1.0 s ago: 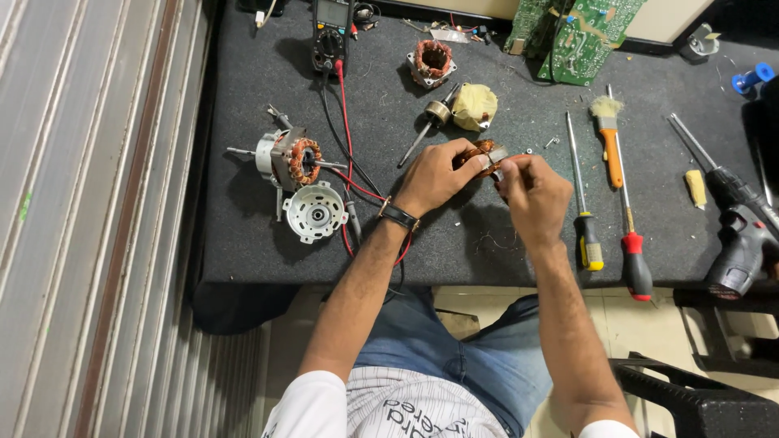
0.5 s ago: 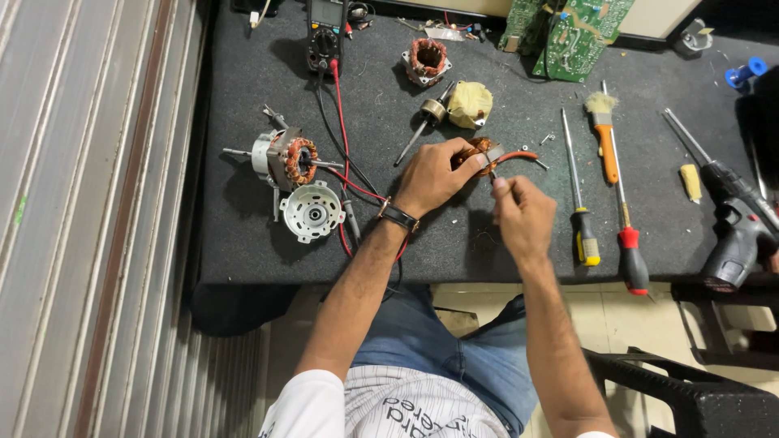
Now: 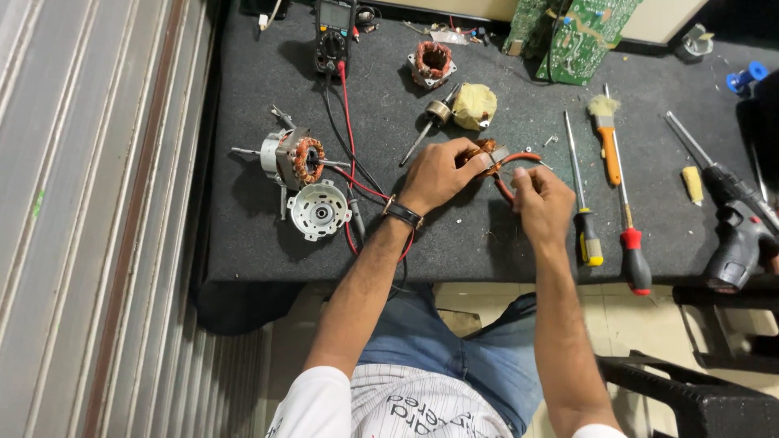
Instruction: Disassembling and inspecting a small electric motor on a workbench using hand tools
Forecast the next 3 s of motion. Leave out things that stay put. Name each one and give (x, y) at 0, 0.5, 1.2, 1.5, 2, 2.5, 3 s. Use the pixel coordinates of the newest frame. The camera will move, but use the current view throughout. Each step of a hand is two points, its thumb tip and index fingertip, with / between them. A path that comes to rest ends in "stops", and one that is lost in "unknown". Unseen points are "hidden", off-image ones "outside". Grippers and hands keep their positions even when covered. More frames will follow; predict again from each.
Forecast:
thin copper wire strand: hidden hidden (453, 201) (429, 186) (385, 159) (334, 127) (334, 127)
left hand: (489, 157)/(482, 158) (488, 152)/(481, 155) (483, 138)/(472, 149) (476, 138)/(469, 148) (472, 170)/(452, 152) (482, 140)/(474, 151) (486, 149)/(473, 150)
right hand: (519, 169)/(513, 184) (493, 183)/(491, 199) (462, 233)/(466, 240) (577, 221)/(565, 232) (406, 156)/(418, 141) (491, 232)/(494, 222) (516, 220)/(524, 216)

